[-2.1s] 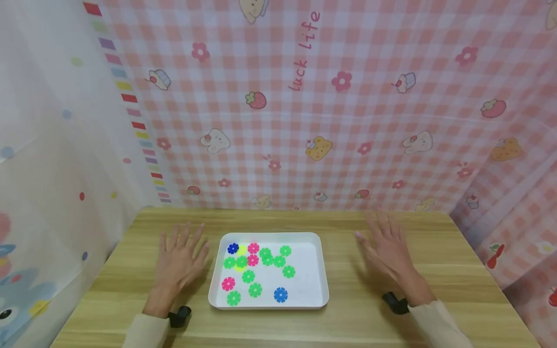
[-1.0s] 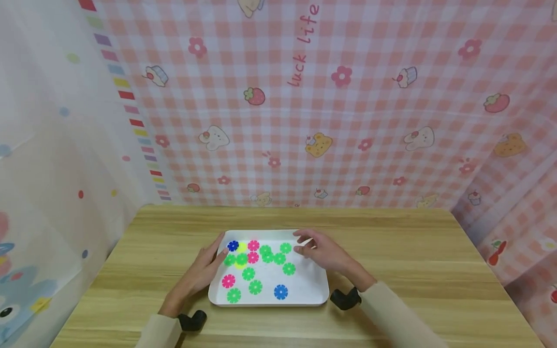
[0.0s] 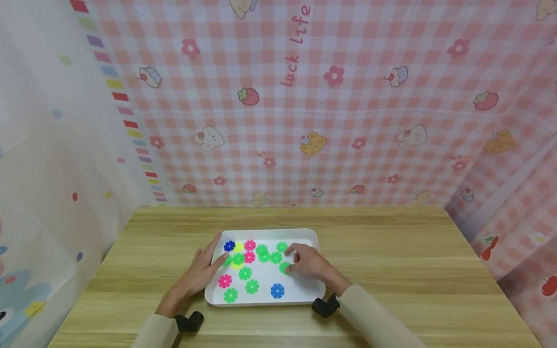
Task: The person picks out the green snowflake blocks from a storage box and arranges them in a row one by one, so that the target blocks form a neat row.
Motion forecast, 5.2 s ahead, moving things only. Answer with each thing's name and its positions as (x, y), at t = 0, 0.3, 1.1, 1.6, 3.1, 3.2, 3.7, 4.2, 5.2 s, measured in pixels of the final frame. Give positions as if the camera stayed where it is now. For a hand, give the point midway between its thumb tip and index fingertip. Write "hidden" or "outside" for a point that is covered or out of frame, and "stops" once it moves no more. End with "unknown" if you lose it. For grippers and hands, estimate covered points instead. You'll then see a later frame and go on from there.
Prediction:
green snowflake block: (285, 268) (285, 268) (285, 268) (289, 258) (336, 249) stops
right hand: (284, 258) (283, 259) (284, 264) (289, 252) (333, 243) (334, 243) (333, 244) (329, 236) (281, 238)

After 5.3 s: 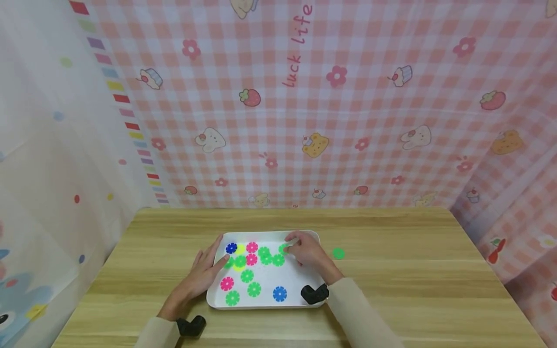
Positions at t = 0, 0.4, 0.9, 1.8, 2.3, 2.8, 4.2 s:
green snowflake block: (284, 249) (284, 249) (285, 250) (284, 255) (289, 249) (330, 244) (351, 252)
right hand: (283, 241) (284, 242) (284, 245) (285, 250) (288, 244) (328, 239) (349, 246)

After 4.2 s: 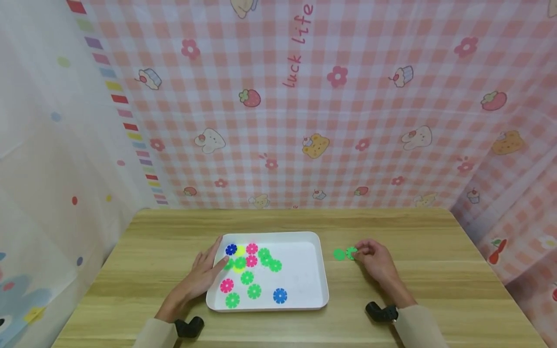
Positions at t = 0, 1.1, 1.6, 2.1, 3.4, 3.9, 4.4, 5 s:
green snowflake block: (276, 266) (276, 266) (276, 266) (276, 266) (275, 264) (274, 263) (282, 262) (309, 240)
right hand: (350, 247) (350, 242) (318, 223) (288, 232) (272, 260) (274, 259) (280, 253) (306, 234)

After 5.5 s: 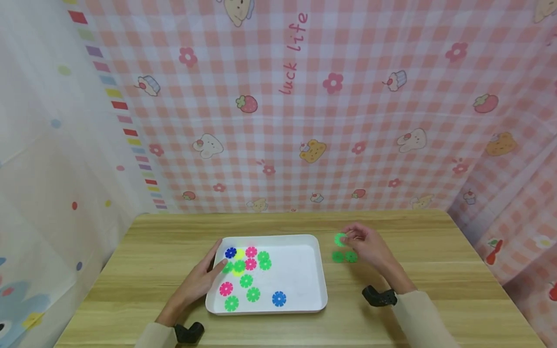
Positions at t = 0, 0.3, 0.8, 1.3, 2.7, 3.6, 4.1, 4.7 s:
green snowflake block: (341, 240) (356, 245) (363, 253) stops
right hand: (337, 234) (352, 239) (359, 244) (360, 247) (346, 234) (282, 242) (266, 253) (262, 253)

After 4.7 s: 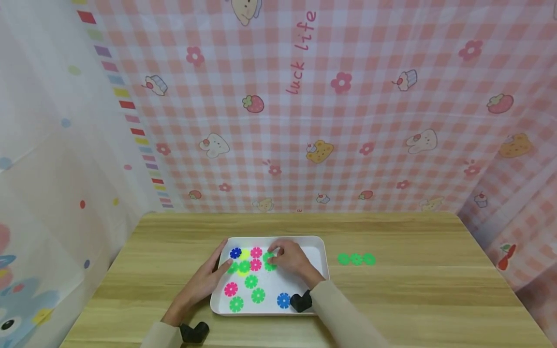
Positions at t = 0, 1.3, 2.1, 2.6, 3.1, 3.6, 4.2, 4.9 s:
green snowflake block: (269, 257) (277, 255) (328, 241) (370, 246) (383, 253) (383, 257) stops
right hand: (267, 253) (276, 248) (326, 234) (366, 239) (379, 246) (380, 251) (380, 251) (372, 240)

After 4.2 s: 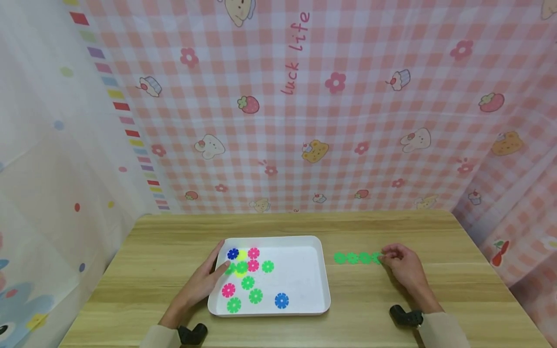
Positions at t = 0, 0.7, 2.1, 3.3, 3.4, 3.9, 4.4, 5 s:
green snowflake block: (268, 267) (268, 267) (268, 267) (268, 266) (268, 266) (269, 267) (274, 267) (299, 248)
right hand: (376, 249) (368, 239) (283, 252) (266, 261) (267, 262) (268, 262) (273, 259) (298, 242)

